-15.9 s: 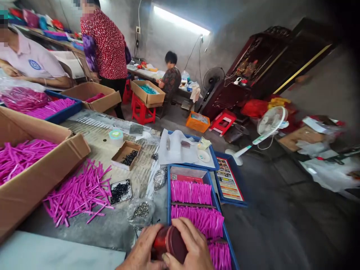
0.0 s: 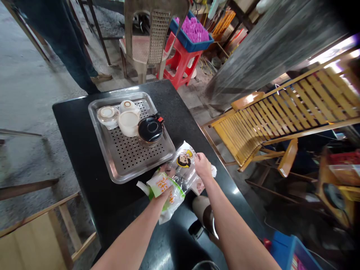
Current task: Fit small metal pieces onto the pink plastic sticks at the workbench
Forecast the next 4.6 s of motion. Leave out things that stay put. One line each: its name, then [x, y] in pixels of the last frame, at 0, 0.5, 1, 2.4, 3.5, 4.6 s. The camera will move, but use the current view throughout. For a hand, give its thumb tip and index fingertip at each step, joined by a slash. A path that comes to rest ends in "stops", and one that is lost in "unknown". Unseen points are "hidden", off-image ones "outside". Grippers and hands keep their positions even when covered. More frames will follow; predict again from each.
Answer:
small clear plastic cup: hidden hidden [140, 206] outside outside outside
steel kettle with black handle: [206, 266] [206, 266] [206, 266] [206, 266] outside outside
right hand: [195, 156]/[193, 156] [195, 156]/[194, 156] [200, 157]/[201, 152] outside outside unknown

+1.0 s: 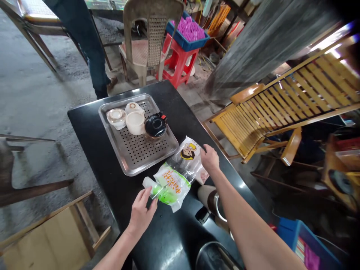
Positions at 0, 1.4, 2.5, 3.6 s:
small clear plastic cup: [151, 194] outside outside outside
steel kettle with black handle: [215, 259] [215, 259] [220, 265] outside
left hand: [154, 198]/[153, 187] outside outside outside
right hand: [202, 150]/[203, 145] outside outside unknown

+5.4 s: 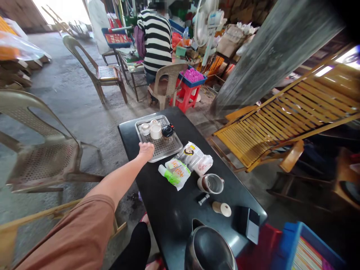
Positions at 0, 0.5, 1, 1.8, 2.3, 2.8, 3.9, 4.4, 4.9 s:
small clear plastic cup: hidden [163, 157] [193, 219] [193, 221] [192, 219] stops
left hand: [154, 151]/[152, 148] [161, 160]/[162, 155] [191, 223]/[196, 217] [189, 222]/[194, 217] [187, 220]/[192, 216] [182, 221]/[187, 210] [163, 230]/[171, 218] stops

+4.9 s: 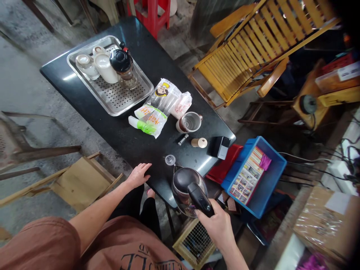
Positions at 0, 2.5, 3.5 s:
steel kettle with black handle: [189, 190] [203, 206] [175, 163]
left hand: [148, 175]/[152, 165] [167, 172]/[171, 164] [125, 206]/[131, 197]
right hand: [199, 208]/[201, 207] [213, 238]/[213, 232] [176, 187]/[178, 186]

